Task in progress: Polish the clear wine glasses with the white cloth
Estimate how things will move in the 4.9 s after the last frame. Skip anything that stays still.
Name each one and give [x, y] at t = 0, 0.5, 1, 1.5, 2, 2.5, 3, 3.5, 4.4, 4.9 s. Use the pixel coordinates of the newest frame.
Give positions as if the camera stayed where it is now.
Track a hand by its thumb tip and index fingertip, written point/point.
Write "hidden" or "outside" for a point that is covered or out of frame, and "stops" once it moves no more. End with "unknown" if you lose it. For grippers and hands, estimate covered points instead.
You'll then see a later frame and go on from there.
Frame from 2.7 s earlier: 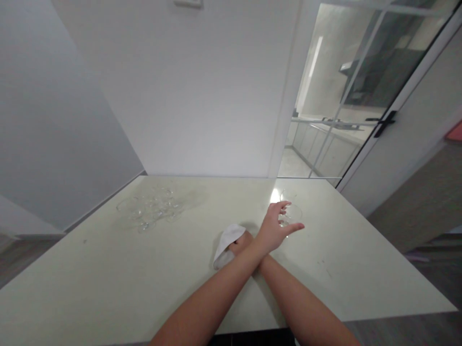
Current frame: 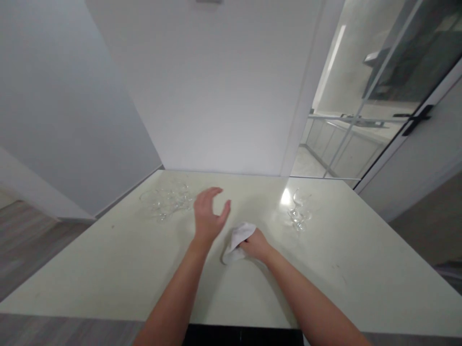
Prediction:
white cloth: [238, 240] [239, 240] [240, 241] [255, 231] [251, 235] [250, 233] [248, 235] [247, 233] [254, 234] [254, 225]
clear wine glass: [154, 205] [154, 205] [146, 204] [244, 219] [240, 225] [241, 224] [241, 226] [238, 221] stops
left hand: [228, 204]/[223, 193] [168, 203]/[133, 206] [161, 203]/[141, 203] [241, 224]/[244, 207] [236, 227]/[239, 218] [239, 230]/[240, 223] [239, 230]/[238, 229] [236, 218]/[235, 217] [241, 220]/[238, 221] [240, 220]/[239, 220]
right hand: [238, 241]/[231, 238] [241, 241]/[234, 240] [242, 240]/[233, 240] [246, 225]/[245, 222] [251, 222]/[248, 220] [249, 224]/[248, 216] [251, 221]/[247, 218] [249, 226]/[247, 217] [253, 221]/[250, 219] [251, 224]/[252, 210]

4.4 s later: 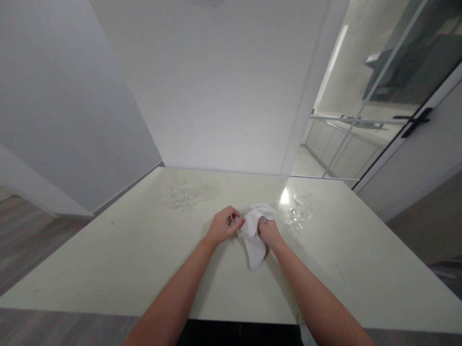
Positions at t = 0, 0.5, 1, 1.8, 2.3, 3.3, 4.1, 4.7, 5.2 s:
white cloth: [255, 232] [255, 223] [257, 215] [246, 226] [255, 242] [248, 230] [253, 229] stops
clear wine glass: [243, 221] [242, 218] [252, 214] [242, 210] [245, 216] [244, 207] [250, 218] stops
left hand: [242, 218]/[239, 219] [241, 218]/[240, 219] [253, 213]/[252, 220] [246, 209]/[243, 199] [242, 212]/[246, 204] [249, 213]/[239, 192] [251, 226]/[258, 211] [252, 226]/[258, 211] [250, 223]/[253, 206]
right hand: [254, 220]/[251, 217] [252, 222]/[253, 209] [261, 205]/[261, 203] [244, 223]/[240, 219] [242, 227]/[243, 225] [248, 214]/[246, 211] unknown

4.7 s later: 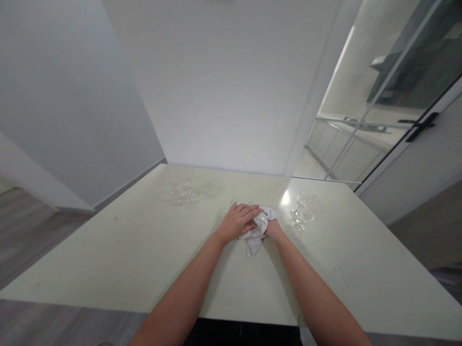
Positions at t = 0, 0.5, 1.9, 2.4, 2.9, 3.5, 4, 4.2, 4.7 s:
white cloth: [258, 229] [256, 227] hidden [242, 229] [244, 230] [244, 230] [247, 225] [248, 224] [258, 223]
clear wine glass: [253, 219] [251, 217] [315, 230] stops
clear wine glass: [185, 195] [185, 195] [185, 195] [185, 195] [185, 195] [186, 194] [208, 188] [230, 193] [252, 214]
left hand: [254, 226]/[261, 211] [253, 223]/[256, 206] [323, 252]/[306, 230] [325, 266]/[307, 248] [217, 191]/[205, 185] [196, 194]/[180, 195] [217, 192]/[203, 188] [234, 199]/[223, 190] [255, 222]/[254, 207]

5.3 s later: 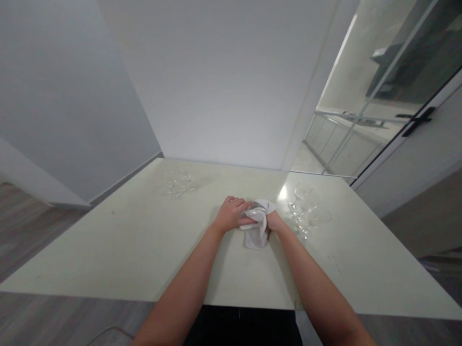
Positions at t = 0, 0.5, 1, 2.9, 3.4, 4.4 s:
white cloth: [258, 223] [256, 223] [257, 223] [256, 210] [253, 212] [252, 213]
right hand: [250, 213]/[250, 212] [250, 213]/[247, 209] [249, 214]/[248, 211] [260, 202]/[264, 198] [258, 202]/[261, 200] [257, 204]/[260, 199]

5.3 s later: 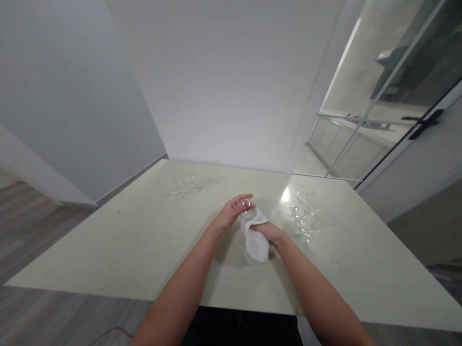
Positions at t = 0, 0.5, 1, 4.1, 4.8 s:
white cloth: [256, 236] [260, 243] [256, 210] hidden [250, 228]
clear wine glass: [248, 212] [249, 216] [240, 204] [289, 201] [289, 201]
left hand: [247, 205]/[252, 198] [249, 220]/[259, 205] [230, 191]/[229, 188] [266, 191]/[257, 176] [189, 186]/[168, 184]
right hand: [245, 225]/[244, 219] [249, 230]/[247, 237] [256, 210]/[251, 201] unknown

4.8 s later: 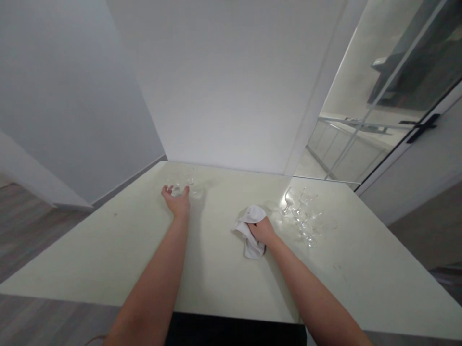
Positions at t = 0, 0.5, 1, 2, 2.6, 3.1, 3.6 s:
white cloth: [250, 232] [250, 232] [254, 226] [256, 219] [255, 220] [257, 223] [257, 224]
clear wine glass: [173, 188] [171, 186] [244, 211] [252, 214] [249, 214] [249, 216] [245, 212]
left hand: [189, 189]/[168, 186] [182, 188]/[168, 183] [243, 219]/[246, 206] [253, 219]/[250, 218] [251, 219]/[247, 219] [248, 218]/[248, 218] [245, 211]/[243, 208]
right hand: [247, 221]/[243, 218] [249, 219]/[245, 215] [245, 222]/[246, 216] [261, 208]/[263, 206] [255, 213]/[257, 209] [261, 209]/[262, 207] [254, 212]/[256, 209]

